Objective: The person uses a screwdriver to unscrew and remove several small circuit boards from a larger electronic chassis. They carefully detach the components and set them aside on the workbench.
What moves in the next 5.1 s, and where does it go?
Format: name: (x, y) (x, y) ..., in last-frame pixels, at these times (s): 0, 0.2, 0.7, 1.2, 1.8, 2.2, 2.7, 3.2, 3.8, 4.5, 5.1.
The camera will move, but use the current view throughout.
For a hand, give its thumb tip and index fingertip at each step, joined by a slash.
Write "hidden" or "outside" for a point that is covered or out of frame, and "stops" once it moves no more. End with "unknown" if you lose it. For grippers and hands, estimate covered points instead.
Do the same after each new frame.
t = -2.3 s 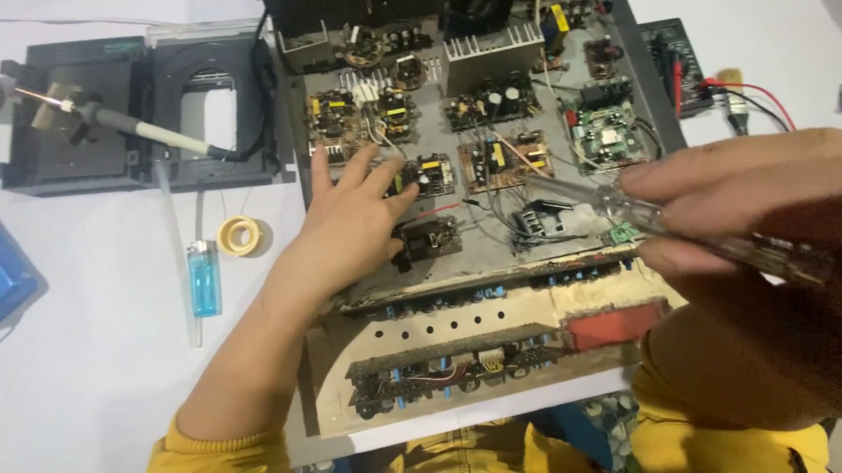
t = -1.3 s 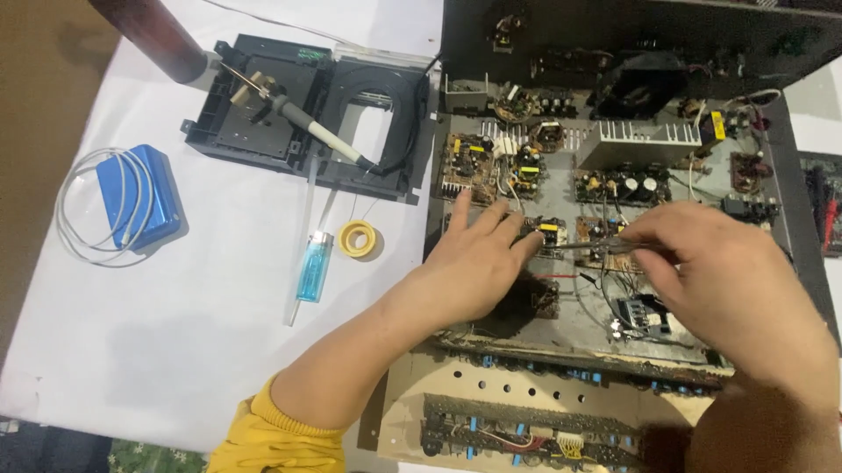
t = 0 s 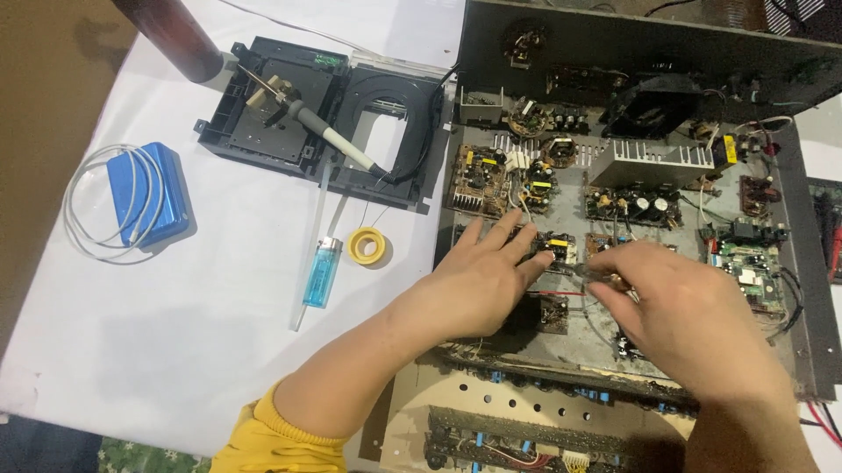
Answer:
clear-handled screwdriver: (595, 273) (594, 276) (593, 277) (594, 277) (597, 277) (593, 276) (592, 276) (595, 270) (614, 275) stops
left hand: (492, 293)/(549, 253) (515, 324)/(530, 285) (509, 320)/(507, 310) (524, 320)/(542, 250) (506, 281)/(501, 291) (509, 286)/(502, 294) (508, 287)/(507, 293) (514, 286)/(511, 290) (506, 287)/(504, 295) stops
right hand: (594, 292)/(598, 266) (590, 294)/(594, 268) (594, 296)/(596, 270) (595, 293)/(597, 271) (601, 294)/(595, 269) (589, 292)/(598, 271) (589, 294)/(587, 268) (581, 284)/(603, 264) (616, 289)/(613, 271) (598, 283)/(614, 266) (607, 290)/(613, 272)

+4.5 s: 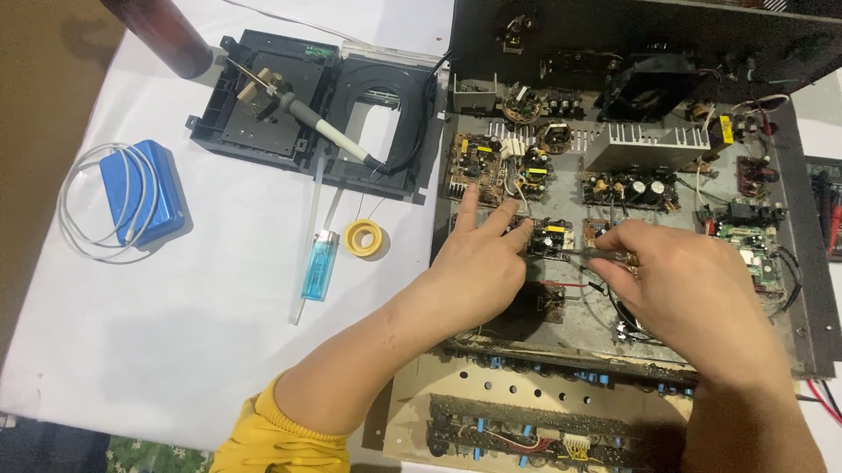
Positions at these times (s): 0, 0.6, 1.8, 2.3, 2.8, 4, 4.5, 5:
clear-handled screwdriver: (605, 255) (606, 259) (618, 257) (608, 259) (606, 258) (696, 255) (745, 270) (628, 250)
left hand: (508, 279)/(501, 285) (504, 277)/(499, 287) (500, 279)/(498, 284) (501, 276)/(501, 283) (502, 278)/(499, 284) (486, 272)/(505, 262) (530, 252)/(529, 246) (526, 249)/(520, 252)
right hand: (595, 268)/(612, 250) (604, 274)/(610, 255) (625, 271)/(635, 254) (617, 273)/(623, 258) (607, 272)/(616, 255) (707, 276)/(710, 243) (750, 284)/(735, 268) (636, 268)/(626, 247)

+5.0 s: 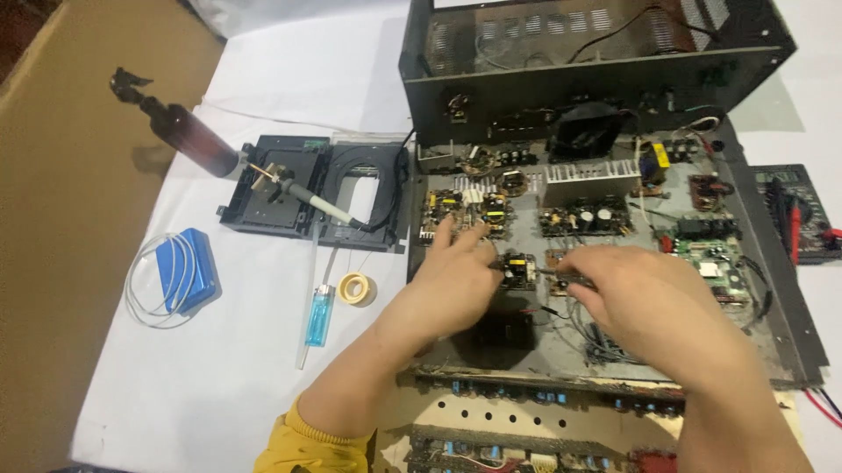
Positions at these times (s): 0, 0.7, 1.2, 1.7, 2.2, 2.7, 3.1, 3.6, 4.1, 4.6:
left hand: (488, 284)/(488, 286) (467, 291)/(467, 302) (472, 294)/(472, 301) (475, 294)/(475, 300) (474, 294)/(471, 306) (476, 294)/(477, 299) (476, 295)/(474, 304) (480, 295)/(480, 302) stops
right hand: (575, 290)/(569, 272) (561, 290)/(556, 275) (558, 292)/(553, 276) (563, 287)/(562, 275) (567, 285)/(565, 274) (559, 292)/(565, 277) (569, 281)/(577, 270) (568, 290)/(570, 277) (560, 291)/(568, 280) (567, 297)/(561, 287)

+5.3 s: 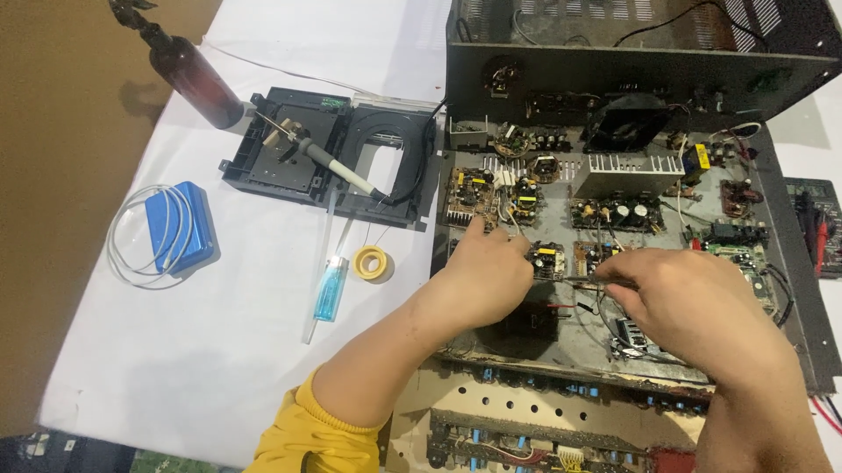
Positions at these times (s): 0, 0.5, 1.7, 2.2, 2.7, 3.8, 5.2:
clear-handled screwdriver: (600, 279) (597, 272) (597, 270) (687, 280) (665, 276) (653, 272) (644, 275)
left hand: (505, 281)/(504, 286) (500, 282)/(501, 289) (499, 282)/(501, 289) (506, 267)/(496, 280) (561, 283)/(535, 286) (528, 238)/(573, 252) (562, 279)/(546, 277)
right hand: (612, 289)/(605, 276) (592, 275)/(611, 269) (595, 279)/(605, 268) (705, 290)/(685, 284) (682, 287)/(675, 274) (645, 279)/(645, 258) (654, 289)/(660, 285)

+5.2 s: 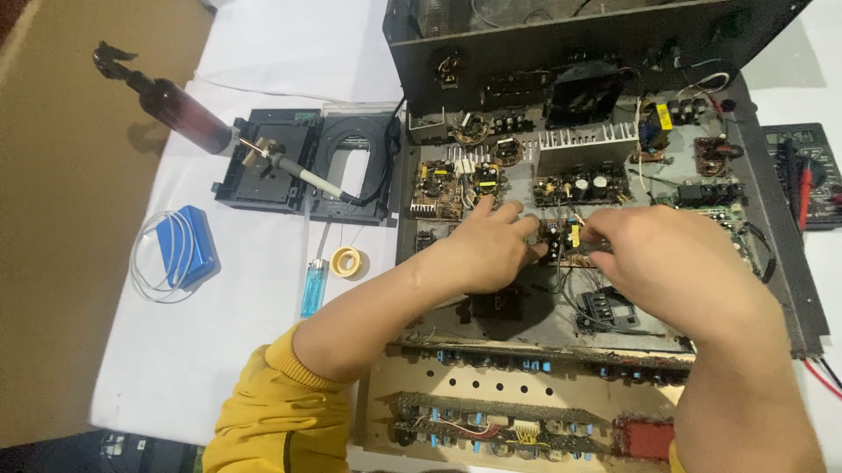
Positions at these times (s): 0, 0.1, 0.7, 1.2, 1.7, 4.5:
clear-handled screwdriver: (592, 246) (593, 241) (564, 236) (589, 245) (612, 210) (693, 159)
left hand: (523, 257)/(513, 257) (522, 258)/(521, 263) (514, 269)/(519, 265) (513, 272)/(522, 255) (502, 286)/(520, 265) (488, 258)/(531, 243)
right hand: (601, 258)/(609, 254) (604, 257)/(605, 244) (573, 251)/(590, 258) (607, 253)/(601, 251) (611, 219)/(610, 210) (717, 160)/(717, 140)

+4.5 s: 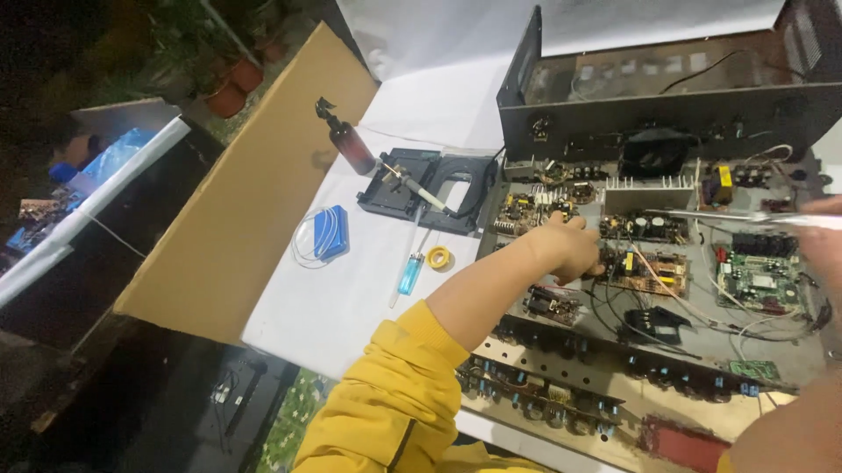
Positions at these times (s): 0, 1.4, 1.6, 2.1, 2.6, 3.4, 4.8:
clear-handled screwdriver: (776, 219) (486, 325) (489, 318) (721, 250) (658, 260) (646, 253) (658, 228)
left hand: (561, 271)/(603, 269) (573, 277)/(607, 260) (586, 276)/(621, 260) (585, 286)/(594, 270) (560, 298)/(576, 289) (563, 275)/(554, 285) (571, 268)/(596, 275)
right hand: (801, 221)/(803, 205) (469, 325)/(486, 337) (468, 318)/(479, 327) (717, 196)/(707, 211) (633, 264)/(637, 265) (636, 263)/(635, 252) (651, 236)/(655, 230)

